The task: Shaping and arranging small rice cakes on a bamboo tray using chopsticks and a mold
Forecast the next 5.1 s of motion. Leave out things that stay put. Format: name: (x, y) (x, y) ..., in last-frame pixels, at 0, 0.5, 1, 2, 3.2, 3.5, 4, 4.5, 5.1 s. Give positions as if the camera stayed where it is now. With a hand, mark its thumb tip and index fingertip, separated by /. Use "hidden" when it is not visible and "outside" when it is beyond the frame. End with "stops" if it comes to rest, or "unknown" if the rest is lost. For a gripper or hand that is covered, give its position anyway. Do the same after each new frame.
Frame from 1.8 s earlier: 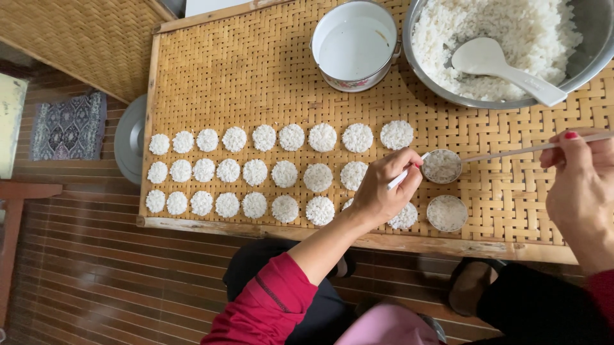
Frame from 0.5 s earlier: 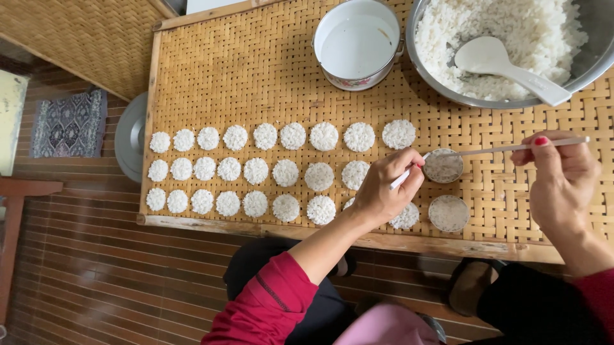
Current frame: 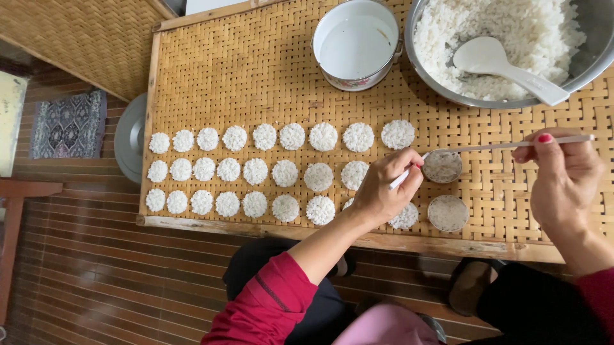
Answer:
white chopstick: (406, 172) (409, 174) (409, 174) (403, 169) (370, 150) stops
white chopstick: (513, 145) (539, 147) (528, 145) (536, 143) (527, 140) (529, 142) (524, 148) (542, 145) (535, 139)
left hand: (419, 166)/(419, 169) (421, 167)/(422, 169) (422, 168)/(422, 171) (416, 165)/(419, 164) (369, 145)/(377, 136) (376, 141)/(384, 132) (367, 143)/(378, 134) stops
right hand: (541, 137)/(536, 138) (562, 137)/(559, 137) (552, 137)/(546, 139) (558, 131)/(551, 134) (552, 123)/(543, 126) (553, 126)/(547, 126) (550, 132)/(546, 133) (574, 130)/(569, 129) (562, 127)/(558, 129)

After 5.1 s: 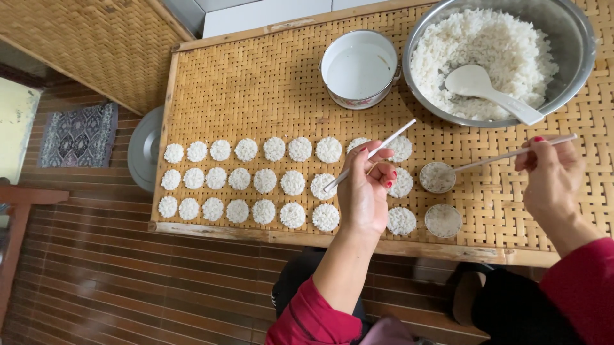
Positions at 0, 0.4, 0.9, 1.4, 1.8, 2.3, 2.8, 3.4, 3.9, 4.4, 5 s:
white chopstick: (515, 152) (508, 152) (515, 150) (505, 150) (497, 149) (485, 156) (514, 151) (521, 148) (500, 147) (519, 149) (499, 169)
right hand: (538, 142)/(534, 143) (535, 141)/(529, 141) (540, 140)/(535, 140) (529, 140)/(523, 140) (520, 140)/(516, 139) (508, 141)/(506, 141) (538, 136)/(534, 136) (549, 135)/(545, 135) (523, 137)/(521, 135) (539, 138)/(535, 136) (518, 153)/(507, 157)

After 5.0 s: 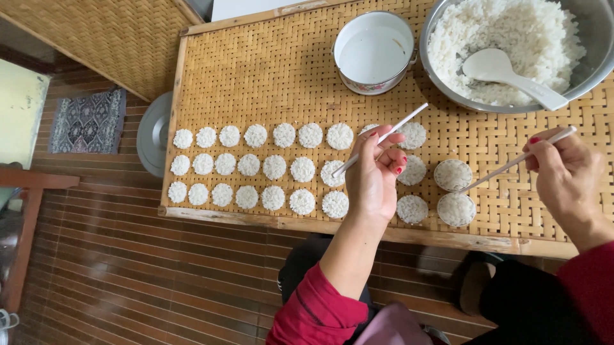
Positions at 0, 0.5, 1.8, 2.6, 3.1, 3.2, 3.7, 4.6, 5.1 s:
white chopstick: (381, 139) (380, 139) (381, 138) (397, 147) (381, 155) (353, 145) (339, 145) stops
white chopstick: (518, 160) (522, 157) (516, 151) (490, 160) (405, 176) (378, 165) (364, 164) stops
round ring mold: (456, 209) (456, 209) (456, 209) (456, 209) (456, 209) (456, 209) (458, 201) (457, 202) (460, 145)
round ring mold filled with rice: (453, 175) (450, 171) (445, 166) stops
left hand: (378, 136)/(386, 127) (377, 136)/(386, 127) (377, 136)/(386, 126) (415, 147)/(415, 141) (408, 155)/(397, 149) (383, 147)/(372, 139) (367, 138)/(355, 132) stops
right hand: (540, 144)/(528, 148) (544, 141)/(532, 144) (537, 144)/(525, 144) (499, 157)/(496, 171) (462, 199)/(463, 180) (471, 193)/(478, 165) (455, 219)/(472, 179) (452, 212)/(476, 178) (454, 155)/(484, 126)

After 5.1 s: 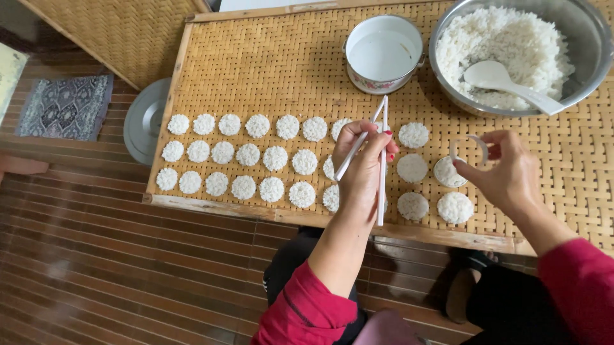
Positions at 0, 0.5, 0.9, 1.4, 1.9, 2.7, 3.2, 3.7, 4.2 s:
round ring mold: (469, 152) (452, 135) stops
white plastic rice paddle: (506, 83) (506, 83) (506, 83) (506, 83) (506, 83) (523, 67) (516, 67) (545, 82) (526, 81)
left hand: (388, 137)/(377, 130) (388, 135)/(377, 129) (390, 136)/(379, 129) (392, 137)/(381, 128) (393, 137)/(382, 129) (393, 142)/(385, 138) (390, 146)/(382, 141) stops
right hand: (456, 165)/(485, 140) (443, 149)/(463, 121) (442, 153)/(462, 124) (443, 154)/(462, 132) (450, 145)/(464, 130) (494, 98)/(512, 89) (543, 81)/(542, 79) (572, 92)/(570, 119) (573, 89)/(545, 91)

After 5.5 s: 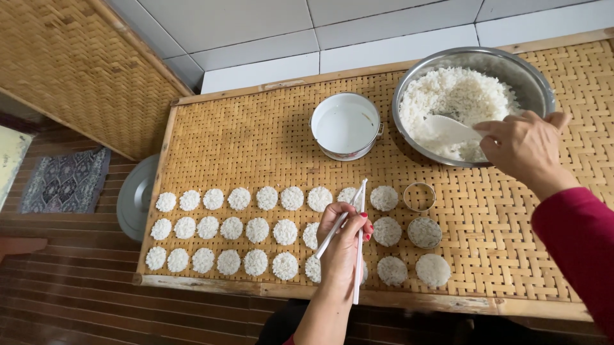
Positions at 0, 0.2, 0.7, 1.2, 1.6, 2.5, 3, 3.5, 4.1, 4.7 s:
white chopstick: (341, 219) (341, 220) (342, 220) (343, 220) (343, 223) (343, 222) (345, 220) (364, 224) (362, 224) (357, 221)
white chopstick: (360, 241) (360, 242) (361, 242) (361, 242) (363, 244) (362, 243) (363, 243) (378, 252) stops
white plastic rice paddle: (464, 133) (465, 136) (467, 141) (478, 148) (458, 192) (444, 192) (463, 183) (458, 138) (457, 143) (484, 137)
left hand: (363, 218)/(355, 212) (363, 218)/(355, 212) (365, 219)/(357, 212) (365, 218)/(356, 213) (366, 220)/(358, 214) (366, 220)/(357, 213) (369, 220)/(363, 214) (388, 232)/(382, 221) (386, 229)/(380, 219) (382, 228)/(375, 217)
right hand: (493, 126)/(480, 127) (499, 133)/(486, 134) (499, 144)/(493, 140) (518, 161)/(510, 147) (497, 202)/(489, 191) (481, 217)/(468, 193) (500, 200)/(493, 187) (492, 136)/(477, 134) (495, 136)/(482, 141) (528, 148)/(521, 135)

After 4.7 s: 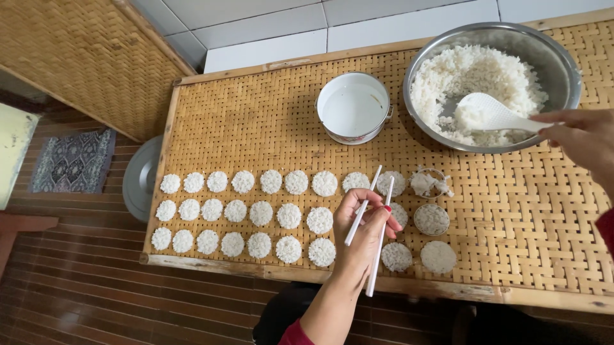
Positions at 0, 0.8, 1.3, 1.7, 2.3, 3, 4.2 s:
white chopstick: (363, 206) (359, 201) (356, 195) (376, 200) (378, 176) (387, 191) (383, 184)
white chopstick: (381, 237) (376, 232) (357, 194) (377, 196) (479, 200) (463, 198) (472, 189)
white plastic rice paddle: (501, 117) (461, 172) (501, 119) (482, 126) stops
left hand: (389, 213)/(382, 202) (383, 204)/(377, 197) (375, 193)/(371, 186) (394, 197)/(398, 185) (392, 171)/(397, 162) (405, 185)/(410, 184) (396, 181)/(400, 187)
right hand: (549, 128)/(542, 114) (497, 189)/(486, 173) (539, 145)/(529, 130) (435, 164)/(428, 149) (483, 198)/(480, 197) (467, 198)/(465, 191) (478, 186)/(473, 186)

